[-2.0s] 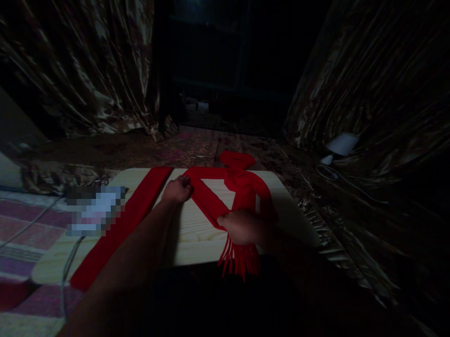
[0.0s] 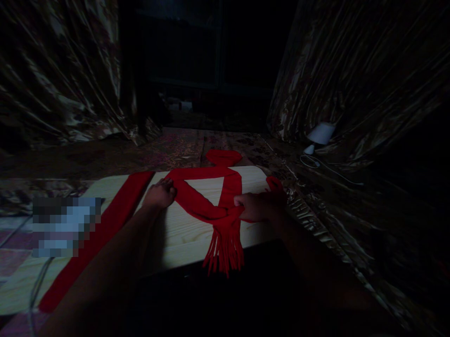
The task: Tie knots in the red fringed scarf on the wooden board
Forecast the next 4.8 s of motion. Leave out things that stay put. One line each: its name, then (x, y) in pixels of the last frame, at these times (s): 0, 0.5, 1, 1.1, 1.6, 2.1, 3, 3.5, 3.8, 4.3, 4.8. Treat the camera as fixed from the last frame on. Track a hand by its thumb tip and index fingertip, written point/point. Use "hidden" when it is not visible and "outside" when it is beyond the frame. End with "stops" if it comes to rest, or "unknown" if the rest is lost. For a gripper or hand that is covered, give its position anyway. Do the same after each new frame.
red fringed scarf: (219, 212) (222, 214) (220, 214) (220, 214) (218, 213) (211, 208) (203, 201) stops
left hand: (173, 189)/(174, 181) (178, 188)/(178, 178) (211, 213)/(212, 197) unknown
right hand: (239, 214)/(241, 210) (238, 219)/(236, 221) (229, 208)/(227, 208) (230, 201)/(228, 200) (230, 206)/(224, 204) (206, 191)/(203, 188) (218, 209)/(222, 209) (228, 179)/(226, 176) (232, 174)/(227, 172) (234, 180)/(228, 180) (232, 186)/(221, 179)

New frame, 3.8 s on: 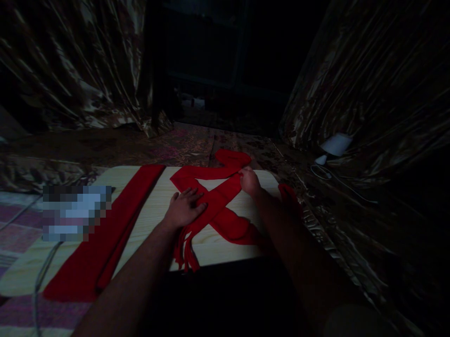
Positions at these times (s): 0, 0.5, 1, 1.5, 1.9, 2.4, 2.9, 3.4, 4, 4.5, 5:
red fringed scarf: (213, 200) (213, 201) (212, 200) (212, 200) (212, 202) (215, 202) (218, 206) (218, 207) (222, 203) stops
left hand: (205, 204)/(203, 194) (204, 204)/(203, 196) (201, 200)/(200, 200) (202, 201)/(199, 199) (201, 203)/(200, 202) (204, 206)/(197, 206) (217, 213)/(214, 201) (202, 224)/(206, 215) (222, 232)/(220, 206) (216, 224)/(219, 204) (221, 232)/(224, 213)
right hand: (243, 177)/(238, 174) (245, 184)/(238, 182) (243, 190)/(231, 180) (242, 187)/(234, 181) (241, 192)/(232, 180) (224, 223)/(230, 212) (223, 227)/(232, 213) (224, 227)/(233, 213) (229, 227)/(236, 219) (235, 211)/(238, 206) (251, 229)/(252, 220)

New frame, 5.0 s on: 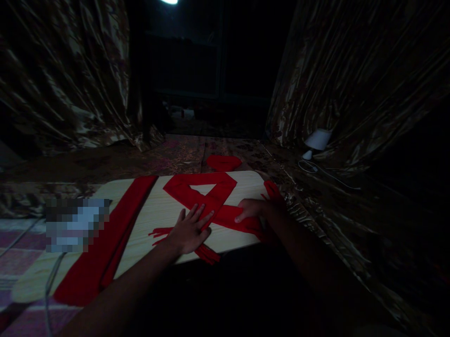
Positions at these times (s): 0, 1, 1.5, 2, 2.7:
red fringed scarf: (212, 203) (209, 201) (205, 205) (211, 206) (191, 191)
left hand: (210, 228)/(213, 212) (208, 226)/(208, 215) (206, 232)/(213, 221) stops
right hand: (237, 223)/(239, 216) (204, 192)/(204, 190) (192, 197)/(197, 202) (259, 228)/(254, 211) (184, 173)/(185, 166)

